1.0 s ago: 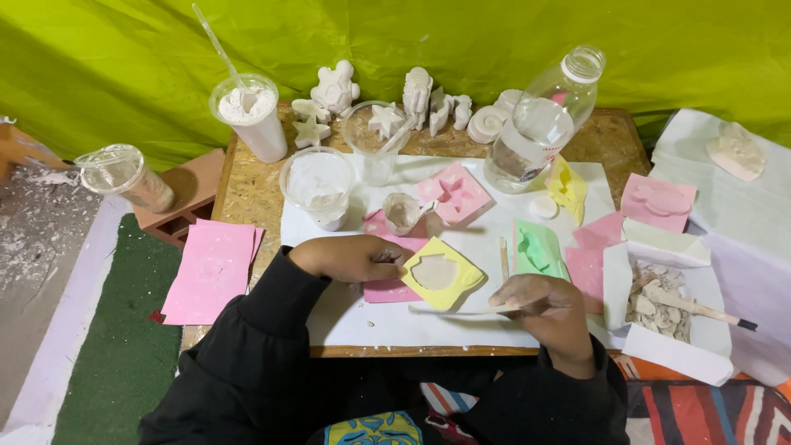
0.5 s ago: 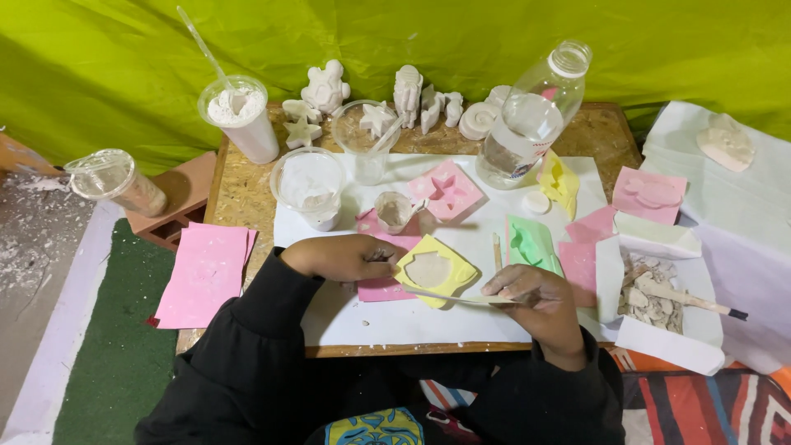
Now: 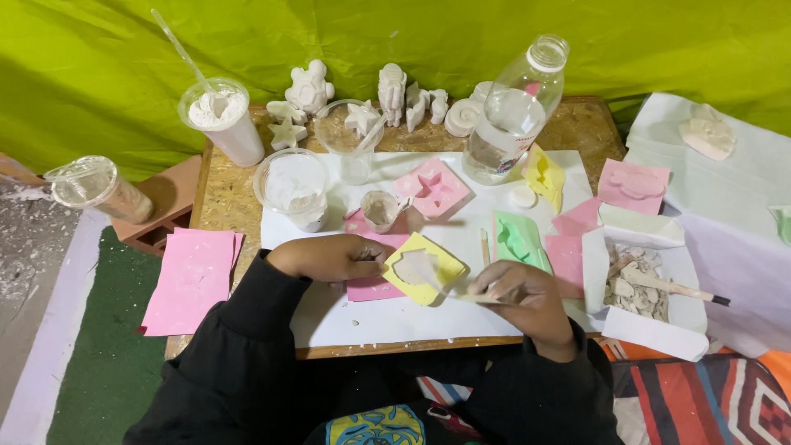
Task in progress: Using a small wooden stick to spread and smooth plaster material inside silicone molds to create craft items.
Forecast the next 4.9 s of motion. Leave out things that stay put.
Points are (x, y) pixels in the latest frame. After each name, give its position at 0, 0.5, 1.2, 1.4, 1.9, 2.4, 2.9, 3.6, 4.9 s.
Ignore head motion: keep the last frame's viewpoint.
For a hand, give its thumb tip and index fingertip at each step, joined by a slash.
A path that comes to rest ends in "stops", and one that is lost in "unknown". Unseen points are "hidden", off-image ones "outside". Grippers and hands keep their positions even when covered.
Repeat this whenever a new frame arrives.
yellow square silicone mold filled with plaster: (424, 268) (419, 269) (422, 277) (423, 272) (426, 268) (448, 269) (532, 244) (629, 107) (733, 198)
white paper card: (452, 283) (456, 273) (422, 267) (420, 271) (410, 266) (443, 286) (522, 253) hidden (728, 214)
left hand: (381, 267)/(373, 278) (381, 269)/(375, 281) (380, 269)/(378, 276) (376, 269)/(373, 281) (385, 273)/(386, 283) (388, 273)/(394, 278) (343, 268)/(349, 276) (300, 280)/(299, 300) (391, 244)/(372, 197)
right hand: (475, 300)/(491, 299) (482, 298)/(499, 295) (466, 281)/(464, 293) (467, 275)/(447, 282) (414, 298)/(404, 263) (473, 273)/(452, 257) (559, 240)/(549, 224) (628, 95)/(635, 95) (398, 213)/(402, 183)

